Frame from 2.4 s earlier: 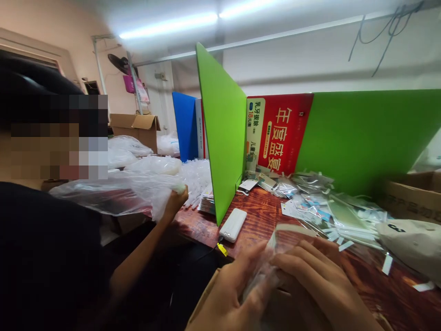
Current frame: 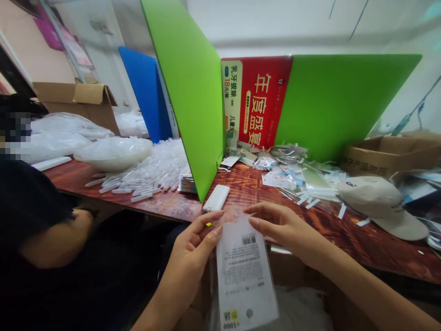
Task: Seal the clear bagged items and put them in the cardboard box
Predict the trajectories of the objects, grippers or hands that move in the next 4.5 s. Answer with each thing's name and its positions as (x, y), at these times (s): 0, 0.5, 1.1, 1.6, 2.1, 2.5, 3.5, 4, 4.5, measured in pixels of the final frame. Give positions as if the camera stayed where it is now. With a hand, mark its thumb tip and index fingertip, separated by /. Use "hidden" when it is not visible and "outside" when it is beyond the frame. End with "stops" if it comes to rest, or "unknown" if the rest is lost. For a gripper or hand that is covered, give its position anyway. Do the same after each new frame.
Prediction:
clear bag with printed card: (243, 271) (253, 273) (249, 272) (245, 249) (263, 285) hidden hidden hidden hidden
clear bag with printed card: (229, 162) (229, 162) (229, 162) (229, 162) (229, 162) (229, 162) (226, 160) (225, 162) (209, 201)
left hand: (224, 225)/(222, 214) (226, 230)/(228, 229) (221, 235)/(224, 238) (239, 245)/(215, 206) (263, 290)/(242, 224) (220, 215)/(228, 213) unknown
right hand: (249, 221)/(245, 216) (270, 222)/(258, 218) (261, 228)/(253, 224) (267, 219)/(257, 208) (253, 248)/(246, 233) (392, 170)/(332, 191) (225, 172)/(225, 167) (239, 171)/(233, 165) (242, 242)/(223, 223)

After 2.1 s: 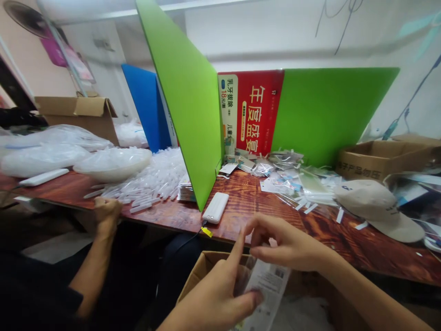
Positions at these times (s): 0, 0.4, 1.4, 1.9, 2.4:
clear bag with printed card: (228, 169) (228, 169) (224, 167) (223, 170) (208, 210)
left hand: (263, 298)/(241, 231) (219, 223)/(227, 220) unknown
right hand: (252, 255)/(245, 240) (371, 177)/(322, 197) (224, 180)/(223, 175) (237, 178)/(231, 173) (241, 249)/(222, 231)

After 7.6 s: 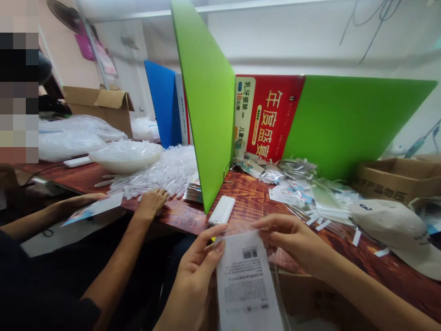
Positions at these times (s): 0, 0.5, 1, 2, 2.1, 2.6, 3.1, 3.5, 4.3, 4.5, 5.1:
clear bag with printed card: (247, 280) (255, 284) (243, 268) hidden hidden hidden hidden hidden hidden hidden hidden
clear bag with printed card: hidden hidden hidden (273, 227) (273, 227) (260, 222) (254, 229) (260, 220) (260, 216) (270, 244) (262, 245)
left hand: (228, 243)/(226, 231) (226, 257)/(230, 258) (233, 251)/(222, 222) unknown
right hand: (260, 241)/(253, 234) (269, 243)/(262, 243) (276, 234)/(262, 228) (347, 187)/(302, 185) (302, 195)/(274, 198) (258, 245)/(262, 227) (254, 231)/(256, 215) (258, 220)/(263, 208) (267, 258)/(262, 227) (292, 273)/(273, 254) (276, 280)/(254, 256)

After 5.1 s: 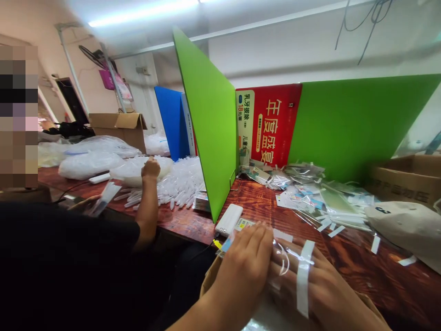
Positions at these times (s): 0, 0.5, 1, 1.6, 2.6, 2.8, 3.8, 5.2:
clear bag with printed card: (265, 250) (286, 286) (292, 322) outside (283, 301) (293, 307) (286, 284) hidden
clear bag with printed card: hidden hidden hidden hidden hidden hidden (318, 203) (292, 194)
left hand: (261, 261)/(274, 233) (296, 302)/(298, 248) (281, 274)/(285, 252) (282, 294)/(288, 294) (264, 256)/(259, 240) (264, 260)/(261, 252) (275, 287)/(243, 227) unknown
right hand: (282, 286)/(258, 262) (293, 297)/(280, 287) (290, 270)/(278, 261) (292, 263)/(285, 278) (290, 253)/(280, 244) (304, 262)/(298, 256) (306, 256)/(296, 240) (286, 196)/(291, 194)

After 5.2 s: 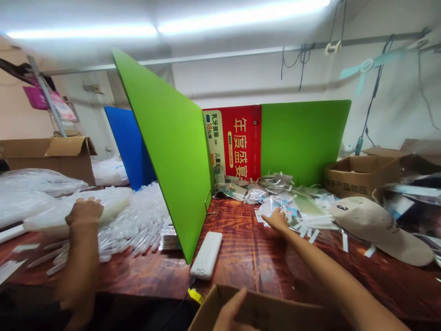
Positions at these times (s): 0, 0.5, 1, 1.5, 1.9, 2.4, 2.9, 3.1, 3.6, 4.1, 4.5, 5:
clear bag with printed card: (270, 210) (264, 204) outside outside outside (213, 310) outside outside outside outside outside outside
white adhesive backing strip: hidden hidden hidden hidden hidden hidden hidden hidden hidden (268, 307) (255, 322) (344, 284)
right hand: (265, 212)/(270, 209) (261, 205)/(265, 201) outside/(223, 329) outside outside outside outside outside outside outside (269, 330)/outside (330, 246)/(327, 253)

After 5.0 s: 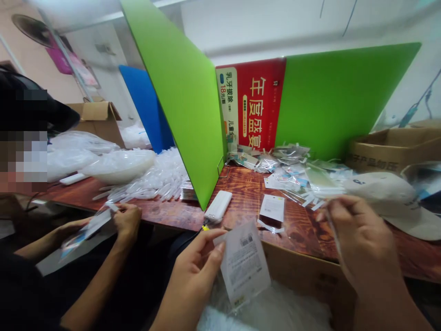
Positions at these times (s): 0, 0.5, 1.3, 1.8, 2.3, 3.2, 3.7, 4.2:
clear bag with printed card: (244, 265) (240, 266) (258, 280) (262, 271) (253, 261) hidden hidden hidden
left hand: (228, 240)/(230, 238) (226, 237)/(227, 233) (237, 245)/(238, 238) (229, 240)/(234, 240) (239, 250)/(223, 213) (217, 237)/(224, 214) (238, 232)/(245, 220) (239, 234)/(243, 218)
right hand: (329, 200)/(324, 207) (255, 267)/(268, 285) (273, 243)/(271, 238) (279, 231)/(270, 233) (286, 231)/(274, 220) (353, 187)/(318, 194) (254, 222)/(259, 230) (257, 209)/(255, 217)

